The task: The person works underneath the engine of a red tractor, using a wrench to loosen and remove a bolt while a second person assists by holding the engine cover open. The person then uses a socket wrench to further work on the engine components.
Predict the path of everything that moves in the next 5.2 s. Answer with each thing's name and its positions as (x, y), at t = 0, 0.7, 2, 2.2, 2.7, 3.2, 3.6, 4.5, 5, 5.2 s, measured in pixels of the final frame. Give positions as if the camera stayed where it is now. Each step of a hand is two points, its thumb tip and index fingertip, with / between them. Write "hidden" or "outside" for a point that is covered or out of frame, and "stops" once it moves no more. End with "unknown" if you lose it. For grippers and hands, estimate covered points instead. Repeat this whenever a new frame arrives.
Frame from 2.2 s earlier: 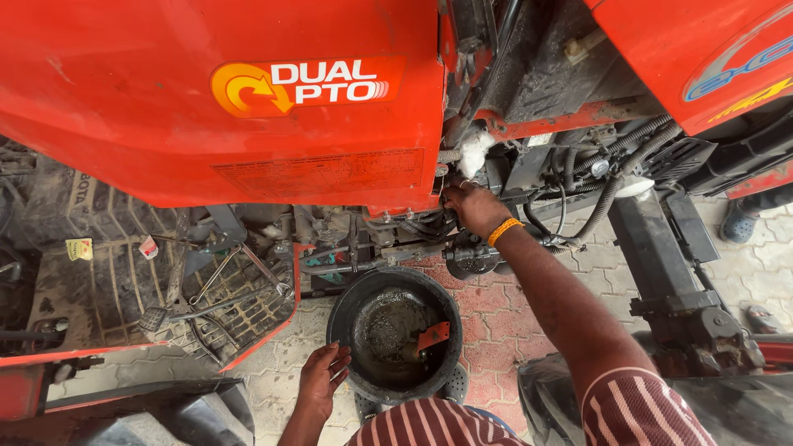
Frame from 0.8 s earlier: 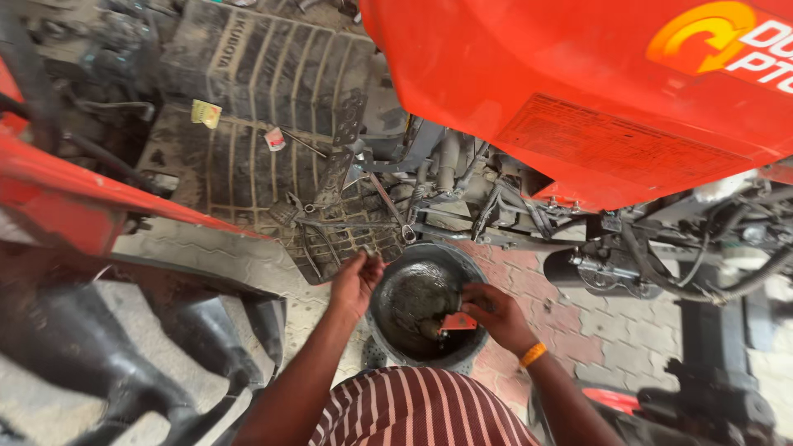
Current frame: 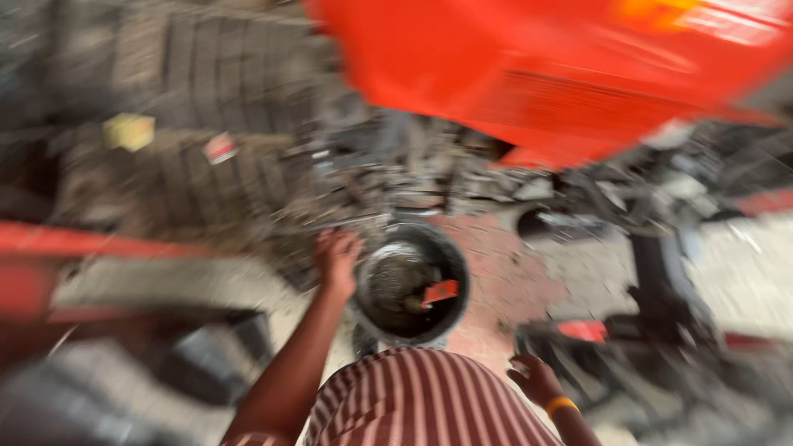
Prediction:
short open-end wrench: hidden hidden (535, 266) (599, 214) (557, 142) (548, 134) (566, 128) (618, 235) (729, 177) (732, 158)
left hand: (356, 238)/(349, 232) (320, 186)/(312, 175) (542, 246)/(551, 240) (582, 227)/(585, 214) (439, 268)/(431, 253) (467, 253)/(456, 238) (457, 265)/(448, 252) (400, 291)/(388, 283) (527, 217)/(520, 198) (597, 167)/(578, 160)
right hand: (503, 368)/(506, 354) (492, 336)/(491, 325) (546, 256)/(531, 269) (598, 230)/(594, 232) (603, 128)/(595, 118) (606, 119)/(593, 109) (601, 113)/(592, 112) (601, 247)/(595, 244) (725, 164)/(706, 147) (742, 145)/(730, 129)

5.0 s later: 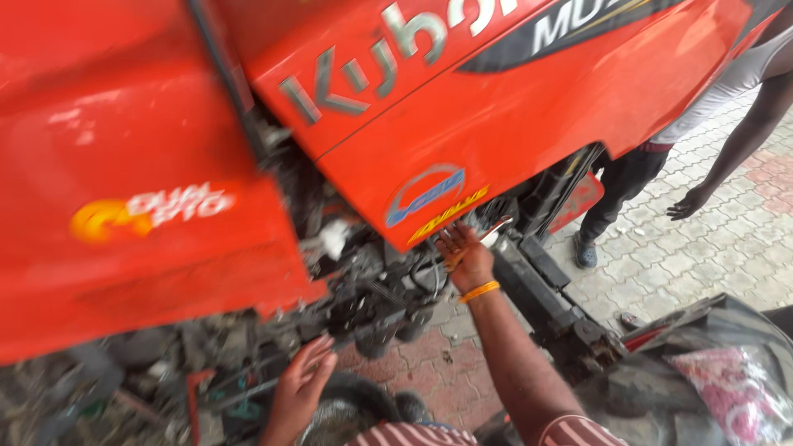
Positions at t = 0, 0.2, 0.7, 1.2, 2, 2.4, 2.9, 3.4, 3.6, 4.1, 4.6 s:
red tractor hood: (483, 93) (480, 79) (460, 53) (439, 44) (426, 44) (408, 43) outside outside outside outside outside
short open-end wrench: (481, 238) (466, 226) (454, 237) (450, 236) (474, 221) (491, 190) (518, 142) (565, 39) outside outside outside
left hand: (326, 359)/(324, 340) (365, 285)/(366, 279) (371, 254)/(389, 249) (374, 245)/(385, 241) (396, 230)/(405, 227) (401, 223)/(400, 227) (434, 123)/(438, 144) (478, 9)/(492, 27) outside (459, 89)/(420, 28) (457, 94)/(418, 38)
right hand: (473, 229)/(454, 223) (465, 214)/(448, 208) (454, 220)/(432, 220) (453, 216)/(431, 217) (467, 211)/(447, 208) (466, 189)/(446, 188) (511, 123)/(490, 129) (555, 16)/(526, 24) outside outside outside

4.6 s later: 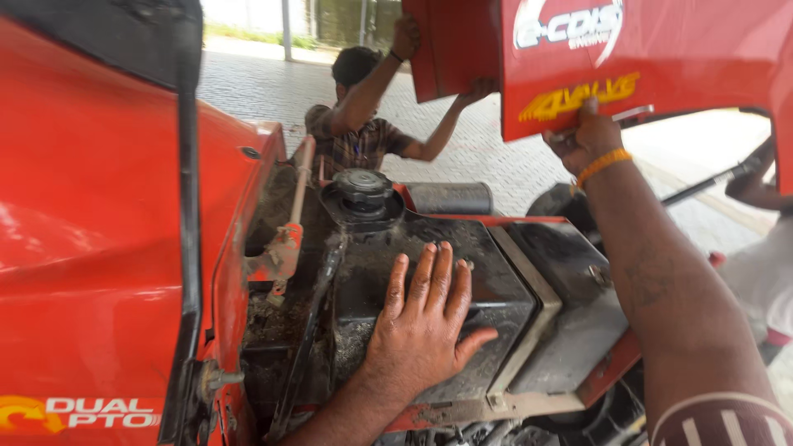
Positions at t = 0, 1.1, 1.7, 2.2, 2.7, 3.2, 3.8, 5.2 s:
red tractor hood: (619, 56) (608, 92) (708, 139) hidden hidden hidden hidden hidden
short open-end wrench: (607, 121) (577, 140) (592, 134) outside outside outside outside hidden
left hand: (495, 338)/(461, 266) (492, 337)/(460, 268) (499, 343)/(472, 266) outside outside outside outside outside
right hand: (594, 93)/(572, 98) (558, 116)/(540, 122) (560, 99)/(553, 110) outside outside outside outside/(317, 445) (353, 440)/(322, 435)

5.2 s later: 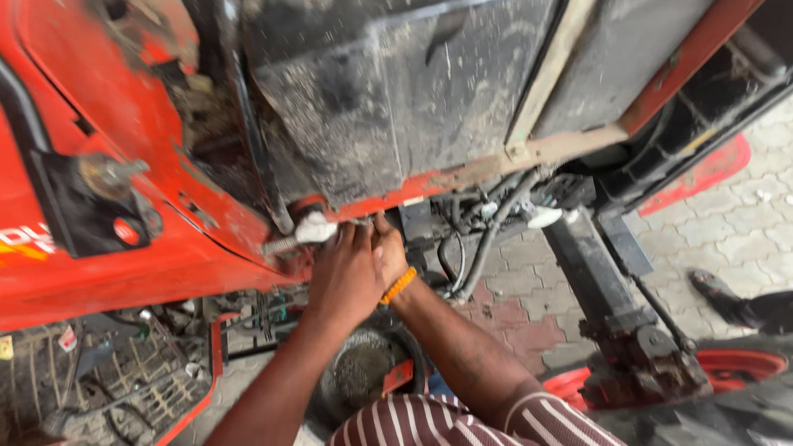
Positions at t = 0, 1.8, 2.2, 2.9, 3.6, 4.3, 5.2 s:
long ring wrench: (171, 343) (171, 343) (171, 343) (171, 340) (249, 431) (377, 347) (328, 316)
left hand: (380, 254)/(365, 229) (393, 281)/(363, 237) (226, 398)/(222, 395) (193, 395)/(168, 375) (206, 396)/(171, 375) (339, 266)/(342, 242) (373, 217)/(366, 250)
right hand: (379, 210)/(349, 210) (451, 337)/(439, 345) (444, 359)/(434, 367) (208, 356)/(203, 335) (306, 444)/(295, 412) (385, 350)/(368, 360) (311, 291)/(296, 274)

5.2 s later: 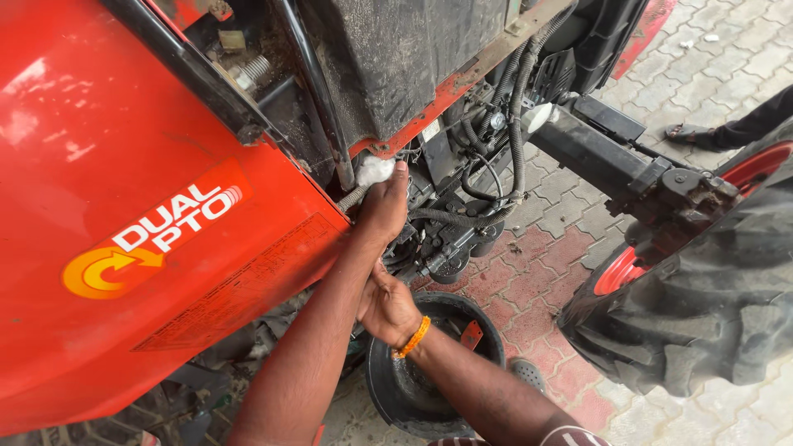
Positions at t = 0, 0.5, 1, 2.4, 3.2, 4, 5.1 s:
short open-end wrench: hidden hidden hidden (391, 158) (385, 171) hidden (474, 130)
long ring wrench: (412, 264) (378, 262) (396, 245) (384, 241) (384, 242) (500, 199) (565, 210)
left hand: (401, 164)/(405, 205) (405, 167)/(407, 190) (409, 164)/(403, 168) (407, 164)/(404, 184) (398, 174)/(394, 194) (438, 148)/(446, 160) (466, 118)/(470, 121)
right hand: (375, 261)/(353, 253) (385, 247)/(366, 260) (393, 242)/(383, 279) (379, 240)/(366, 272) (380, 253)/(369, 289) (487, 229)/(505, 246) (562, 255)/(565, 261)

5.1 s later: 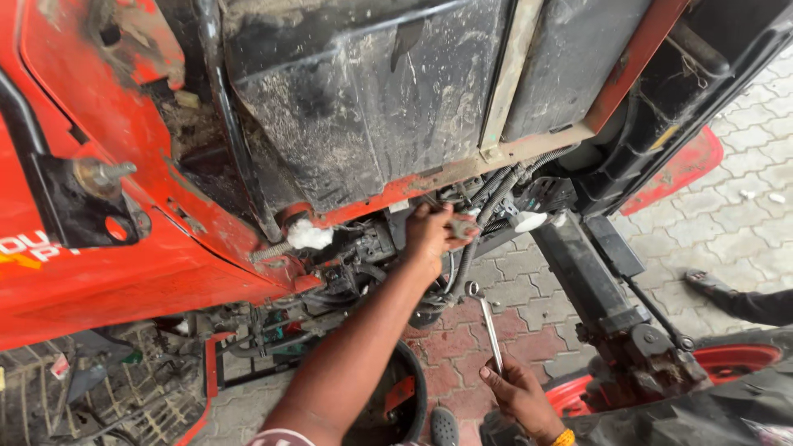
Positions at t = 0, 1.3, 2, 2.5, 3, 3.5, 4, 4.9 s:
short open-end wrench: (449, 221) (385, 215) (386, 214) (384, 208) (385, 218) hidden hidden hidden
long ring wrench: (492, 337) (349, 324) (337, 291) (334, 303) (343, 316) (500, 307) (428, 323) (332, 274)
left hand: (446, 207)/(448, 211) (384, 196)/(388, 199) (400, 222)/(396, 226) (392, 218)/(389, 223) (397, 225)/(393, 232) (437, 203)/(442, 208) (413, 211)/(427, 220) (377, 213)/(379, 238)
right hand: (485, 372)/(486, 379) (356, 321)/(337, 344) (338, 289)/(308, 309) (321, 313)/(269, 339) (335, 332)/(311, 377) (505, 348)/(492, 349) (422, 336)/(412, 348) (274, 324)/(262, 319)

